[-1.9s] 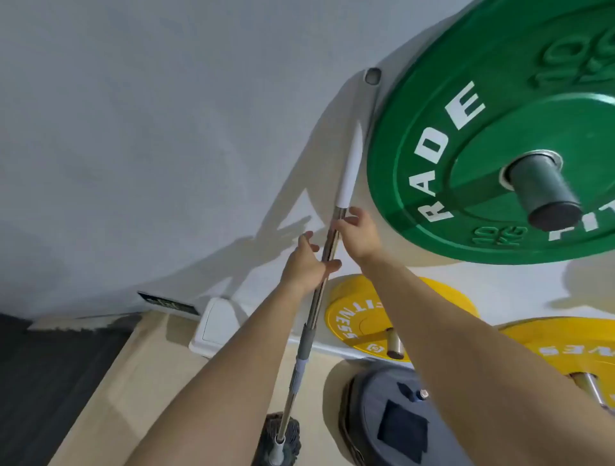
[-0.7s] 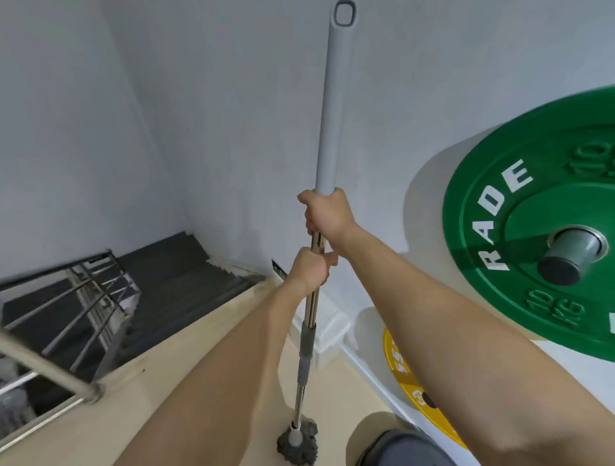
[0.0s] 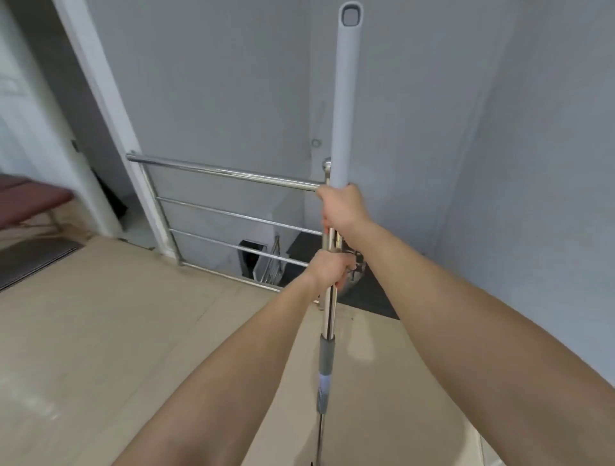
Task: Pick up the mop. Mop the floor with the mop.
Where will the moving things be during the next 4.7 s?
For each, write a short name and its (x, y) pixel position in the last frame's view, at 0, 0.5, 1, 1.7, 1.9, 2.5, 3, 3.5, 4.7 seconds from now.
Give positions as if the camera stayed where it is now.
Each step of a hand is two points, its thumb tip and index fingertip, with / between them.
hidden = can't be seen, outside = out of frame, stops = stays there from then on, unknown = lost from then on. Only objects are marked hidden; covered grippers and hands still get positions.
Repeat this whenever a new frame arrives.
mop with metal pole and gray head: (329, 331) (74, 428) outside outside outside outside (153, 390) (174, 454) outside
left hand: (350, 267)/(345, 269) (56, 343)/(27, 347) outside outside outside outside (165, 376)/(154, 380) (203, 397)/(194, 400) outside
right hand: (321, 196)/(325, 200) outside outside outside outside outside (105, 373)/(118, 372) (213, 375)/(214, 367) outside

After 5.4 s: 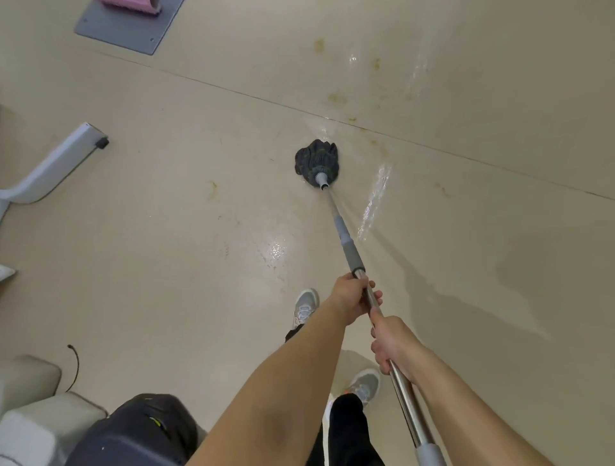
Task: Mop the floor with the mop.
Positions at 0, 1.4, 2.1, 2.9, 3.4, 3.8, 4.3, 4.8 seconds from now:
mop with metal pole and gray head: (357, 266) (375, 240) (229, 289) (160, 270) (86, 184) (76, 221) (90, 335) (193, 408)
left hand: (367, 286)/(367, 281) (401, 257)/(389, 253) (265, 285)/(263, 283) (190, 270)/(195, 268) (108, 183)/(117, 189) (96, 218)/(110, 225) (123, 329)/(138, 328) (228, 399)/(232, 408)
right hand: (377, 319)/(376, 327) (405, 291)/(418, 316) (281, 364)/(279, 369) (175, 289)/(175, 312) (112, 193)/(115, 208) (107, 238)/(109, 246) (139, 380)/(144, 367) (228, 448)/(267, 427)

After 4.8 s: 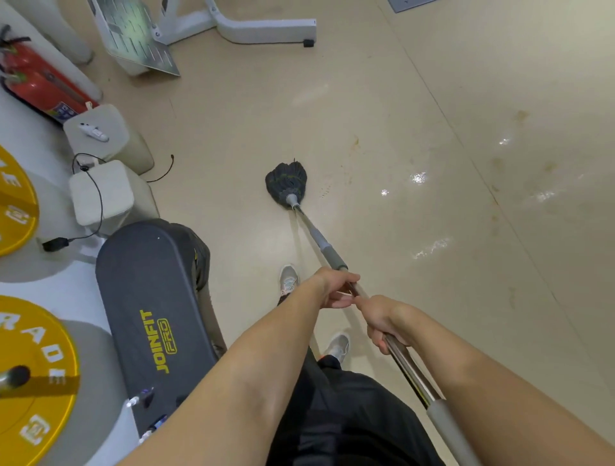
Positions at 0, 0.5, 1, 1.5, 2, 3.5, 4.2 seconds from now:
mop with metal pole and gray head: (337, 263) (302, 206) (245, 102) (252, 158) (290, 277) (342, 204) (364, 228)
left hand: (361, 277)/(353, 285) (320, 217)/(317, 225) (258, 111)/(259, 122) (266, 169)/(266, 178) (309, 290)/(306, 292) (354, 223)/(347, 230) (371, 248)/(367, 250)
right hand: (362, 300)/(372, 313) (323, 244)/(324, 251) (261, 141)/(264, 138) (275, 199)/(272, 202) (308, 315)/(319, 337) (344, 226)/(340, 247) (365, 257)/(357, 278)

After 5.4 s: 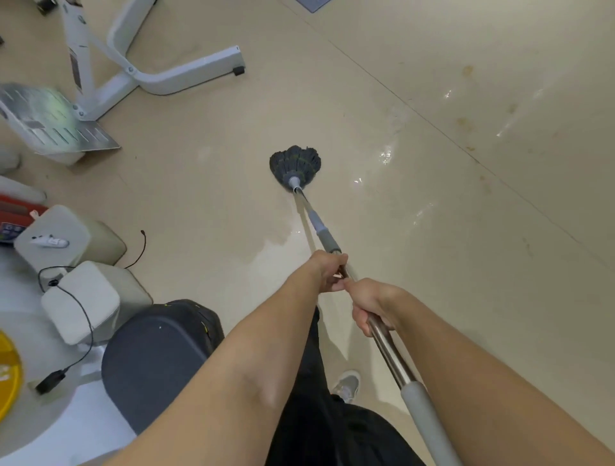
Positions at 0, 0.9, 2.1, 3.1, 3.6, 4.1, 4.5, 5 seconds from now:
mop with metal pole and gray head: (332, 247) (324, 254) (411, 191) outside outside outside outside outside
left hand: (348, 261)/(345, 268) (342, 264)/(339, 269) (422, 219)/(413, 220) outside/(610, 289) outside outside/(609, 198) outside/(610, 318) outside
right hand: (357, 299)/(339, 320) (334, 289)/(347, 314) (422, 265)/(423, 261) outside outside outside outside outside

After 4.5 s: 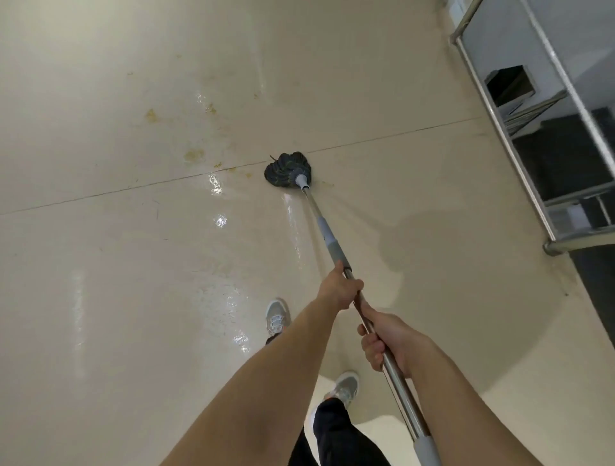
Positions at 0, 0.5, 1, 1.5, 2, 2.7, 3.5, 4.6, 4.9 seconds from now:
mop with metal pole and gray head: (342, 263) (405, 305) (320, 143) (245, 110) (319, 142) (218, 114) (238, 120) (134, 37) (115, 6)
left hand: (361, 284)/(346, 266) (423, 330)/(404, 304) (336, 161)/(328, 152) (265, 128)/(252, 119) (347, 163)/(344, 164) (239, 123)/(236, 122) (257, 135)/(256, 133) (155, 53)/(155, 57) (131, 16)/(135, 24)
right hand: (357, 296)/(365, 333) (425, 342)/(443, 379) (331, 185)/(332, 184) (265, 145)/(268, 139) (345, 146)/(367, 157) (248, 126)/(243, 124) (258, 128)/(266, 134) (143, 34)/(146, 37) (127, 8)/(129, 9)

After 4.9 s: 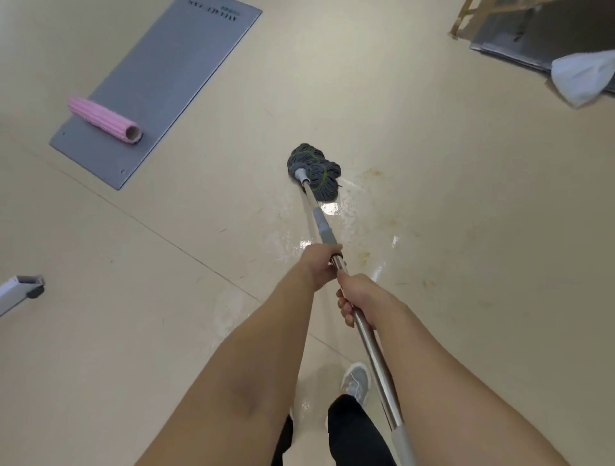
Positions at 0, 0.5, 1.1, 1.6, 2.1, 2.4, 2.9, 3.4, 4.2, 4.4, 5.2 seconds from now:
mop with metal pole and gray head: (331, 242) (324, 260) (286, 195) (323, 398) outside (376, 418) (379, 216) (407, 367) outside outside (489, 412)
left hand: (343, 252)/(341, 252) (335, 268)/(338, 276) (296, 201)/(295, 208) (337, 411)/(333, 417) outside (380, 430)/(379, 435) (382, 232)/(379, 233) (411, 384)/(401, 376) outside outside (476, 423)/(468, 411)
right hand: (341, 272)/(339, 295) (332, 301)/(329, 329) (288, 219)/(279, 233) outside outside outside (376, 240)/(371, 257) (411, 415)/(398, 455) outside outside (500, 462)/outside

